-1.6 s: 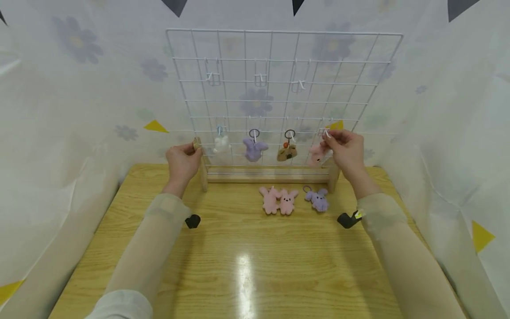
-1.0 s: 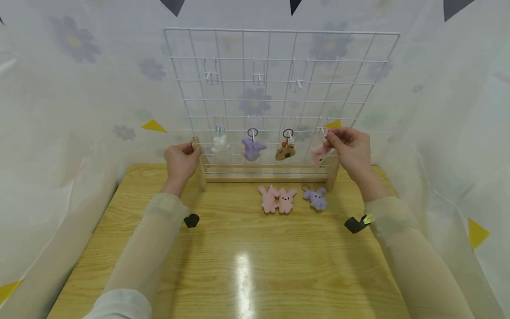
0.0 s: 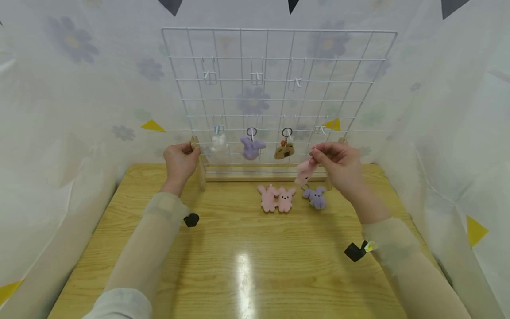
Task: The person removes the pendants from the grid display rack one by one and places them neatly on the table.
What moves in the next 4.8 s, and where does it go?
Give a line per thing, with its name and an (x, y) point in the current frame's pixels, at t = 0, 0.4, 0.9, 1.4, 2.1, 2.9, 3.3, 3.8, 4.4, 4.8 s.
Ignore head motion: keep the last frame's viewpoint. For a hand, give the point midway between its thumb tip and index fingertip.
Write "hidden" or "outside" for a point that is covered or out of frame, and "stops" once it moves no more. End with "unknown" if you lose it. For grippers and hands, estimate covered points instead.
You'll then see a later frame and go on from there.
pink bunny pendant: (304, 171) (283, 188) (262, 198) (250, 206) (250, 205) (248, 200) (248, 198) stops
right hand: (314, 153) (292, 169) (268, 182) (255, 191) (254, 189) (249, 179) (252, 178) (272, 165) (289, 147) (294, 138)

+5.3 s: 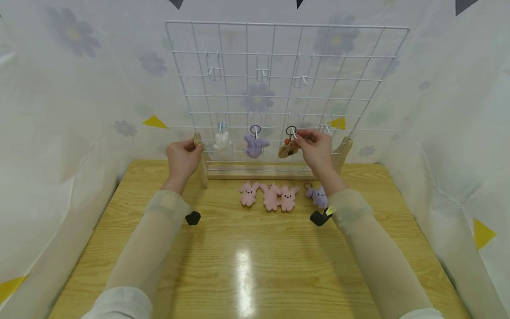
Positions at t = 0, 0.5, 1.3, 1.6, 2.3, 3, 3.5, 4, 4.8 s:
brown capybara pendant: (288, 149) (288, 149) (286, 149) (288, 151) (292, 159) (283, 179) (268, 190) (251, 194) (236, 201)
right hand: (297, 135) (297, 134) (296, 133) (298, 133) (302, 140) (293, 160) (277, 171) (259, 178) (237, 186)

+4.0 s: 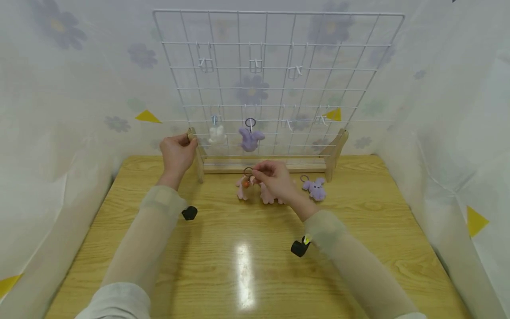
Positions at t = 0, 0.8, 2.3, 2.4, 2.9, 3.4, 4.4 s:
brown capybara pendant: (247, 189) (232, 195) (226, 192) stops
right hand: (255, 172) (233, 181) (227, 175) (228, 176) (230, 171) (244, 150) (257, 130)

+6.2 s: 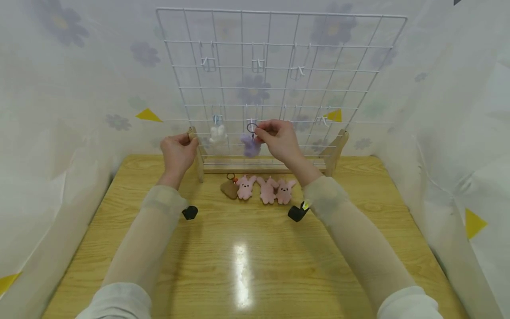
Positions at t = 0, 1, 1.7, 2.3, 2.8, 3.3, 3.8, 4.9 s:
purple bunny pendant: (251, 146) (258, 160) (277, 178) (295, 196) (309, 208) (322, 220) (329, 231) (320, 222)
right hand: (257, 130) (265, 144) (286, 164) (306, 184) (322, 196) (336, 208) (343, 221) (327, 207)

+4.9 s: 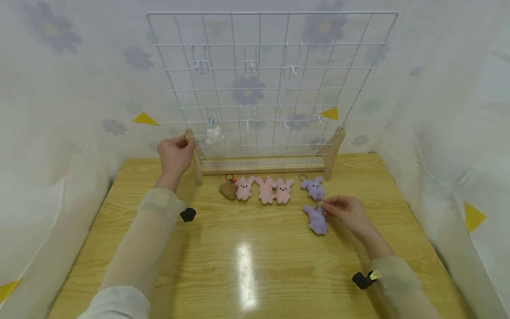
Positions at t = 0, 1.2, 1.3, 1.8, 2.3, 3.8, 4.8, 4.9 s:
right hand: (326, 205) (296, 178) (291, 176) (263, 162) (239, 154) (213, 125) stops

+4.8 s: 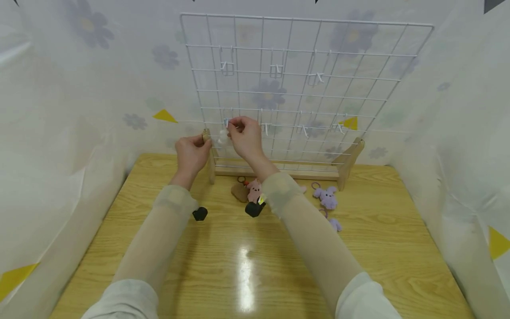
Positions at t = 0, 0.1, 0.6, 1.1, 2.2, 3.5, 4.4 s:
white bear pendant: (224, 137) (224, 138) (226, 143) (227, 147) (242, 169) (281, 195) (297, 221)
right hand: (230, 124) (230, 125) (230, 128) (230, 131) (248, 155) (292, 188) (306, 215)

